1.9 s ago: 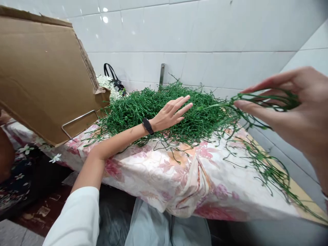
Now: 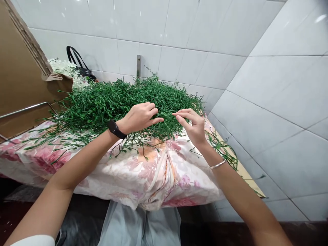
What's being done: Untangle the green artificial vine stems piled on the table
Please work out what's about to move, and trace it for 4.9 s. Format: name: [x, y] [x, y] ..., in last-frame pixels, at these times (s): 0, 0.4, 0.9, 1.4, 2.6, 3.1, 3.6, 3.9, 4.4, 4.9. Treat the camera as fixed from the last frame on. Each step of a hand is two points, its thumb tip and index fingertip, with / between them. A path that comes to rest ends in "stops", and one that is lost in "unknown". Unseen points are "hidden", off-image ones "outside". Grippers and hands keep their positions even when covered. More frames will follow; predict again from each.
green branching artificial vine stem: [168, 120] [166, 119] [168, 121] [165, 123] [173, 129] [175, 128] [173, 128] [174, 129] [171, 128] [165, 126]
left hand: [161, 117]/[155, 115] [159, 115]/[158, 112] [167, 121]/[165, 118] [166, 122]/[166, 118] [171, 128]/[168, 129] [170, 128]/[165, 128] [170, 129]/[165, 130] [170, 128]/[165, 130] [166, 125]/[165, 126] [166, 127]/[166, 115]
right hand: [178, 116]/[174, 115] [174, 122]/[172, 119] [174, 121]/[171, 119] [181, 122]/[179, 107] [177, 123]/[177, 114] [182, 116]/[187, 112] [177, 115]/[187, 113] [177, 115]/[190, 113] [197, 109]/[203, 102] [168, 127]/[169, 122]

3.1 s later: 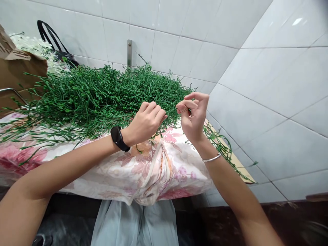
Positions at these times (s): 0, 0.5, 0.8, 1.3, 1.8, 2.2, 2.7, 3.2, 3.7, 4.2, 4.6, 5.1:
green branching artificial vine stem: [171, 118] [169, 119] [170, 119] [167, 119] [160, 116] [163, 117] [161, 120] [163, 120] [159, 118] [164, 116] [161, 118] [161, 121]
left hand: [166, 118]/[160, 119] [166, 119]/[160, 121] [166, 118]/[161, 121] [162, 115]/[160, 117] [161, 117]/[162, 104] [162, 117]/[163, 113] [163, 116]/[161, 117] [161, 120]/[163, 119] [160, 115]/[160, 115] [162, 116]/[166, 111] [161, 115]/[161, 116] [161, 116]/[161, 118]
right hand: [180, 104]/[185, 99] [173, 103]/[184, 101] [175, 103]/[188, 101] [195, 97]/[201, 89] [163, 117]/[164, 111] [166, 113]/[167, 112] [167, 112]/[170, 114] [166, 113]/[168, 114] [159, 124]/[163, 110] [167, 113]/[168, 108] [161, 121]/[165, 113] [167, 115]/[169, 112]

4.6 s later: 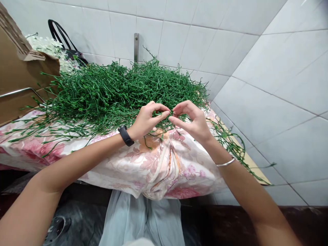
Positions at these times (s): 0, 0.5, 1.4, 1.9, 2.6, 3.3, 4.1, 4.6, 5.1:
green branching artificial vine stem: [171, 116] [171, 119] [171, 116] [173, 116] [166, 118] [172, 116] [167, 107] [168, 114] [170, 116]
left hand: [171, 113]/[171, 114] [171, 114]/[170, 116] [172, 114]/[172, 112] [172, 114]/[173, 115] [169, 111]/[168, 115] [171, 113]/[169, 115] [164, 99]/[164, 102] [167, 112]/[171, 104] [169, 117]/[171, 112]
right hand: [170, 119]/[175, 111] [177, 113]/[179, 110] [175, 113]/[174, 112] [177, 110]/[176, 108] [168, 120]/[173, 105] [176, 112]/[181, 111] [184, 105]/[187, 98] [169, 116]/[171, 115] [172, 114]/[171, 115]

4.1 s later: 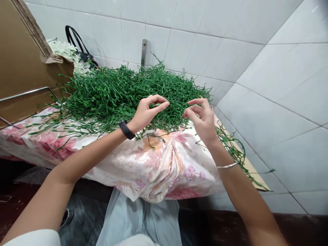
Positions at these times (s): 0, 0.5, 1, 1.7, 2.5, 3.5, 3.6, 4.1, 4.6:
green branching artificial vine stem: [172, 111] [172, 117] [174, 119] [173, 124] [169, 128] [173, 127] [175, 127] stops
left hand: [169, 103]/[169, 105] [172, 115]/[175, 108] [173, 120]/[175, 115] [175, 125]/[172, 123] [170, 132]/[168, 129] [172, 126]/[169, 126] [173, 128]/[169, 128] [178, 126]/[173, 128] [178, 124]/[174, 127]
right hand: [188, 109]/[191, 103] [173, 119]/[175, 118] [176, 117]/[175, 118] [177, 120]/[175, 123] [169, 134]/[171, 129] [175, 119]/[177, 122] [177, 116]/[180, 117] [178, 114]/[190, 115] [179, 110]/[190, 114]

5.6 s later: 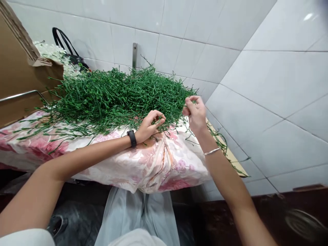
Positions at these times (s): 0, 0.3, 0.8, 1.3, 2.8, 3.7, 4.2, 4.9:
green branching artificial vine stem: [166, 124] [162, 117] [161, 120] [162, 122] [169, 126] stops
left hand: [165, 120]/[165, 121] [159, 112]/[163, 110] [161, 116]/[165, 113] [162, 119]/[168, 112] [169, 126]/[166, 126] [169, 125]/[168, 125] [167, 126]/[167, 126] [169, 125]/[170, 126]
right hand: [189, 99]/[192, 101] [172, 109]/[171, 110] [164, 120]/[168, 115] [162, 122]/[168, 116] [168, 114]/[182, 115] [171, 110]/[184, 114] [167, 113]/[179, 114] [168, 111]/[181, 113]

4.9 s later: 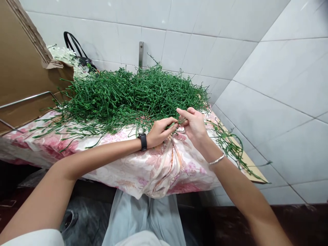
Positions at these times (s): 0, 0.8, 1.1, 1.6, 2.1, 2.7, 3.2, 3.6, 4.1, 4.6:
green branching artificial vine stem: [178, 124] [176, 126] [172, 120] [165, 117] [167, 82] [187, 9] [163, 69] [178, 69] [183, 92] [168, 108]
left hand: [178, 126]/[178, 126] [174, 123]/[177, 122] [165, 120]/[171, 110] [163, 106]/[166, 101] [151, 82]/[151, 78] [146, 43]/[143, 51] [139, 111]/[142, 101] [158, 117]/[168, 100] [189, 100]/[170, 66] [166, 108]/[165, 105]
right hand: [177, 110]/[191, 113] [210, 96]/[218, 102] [181, 114]/[183, 111] [169, 133]/[168, 120] [183, 85]/[181, 80] outside [168, 59]/[163, 63] [177, 64]/[173, 65] [180, 89]/[178, 88] [172, 110]/[172, 103]

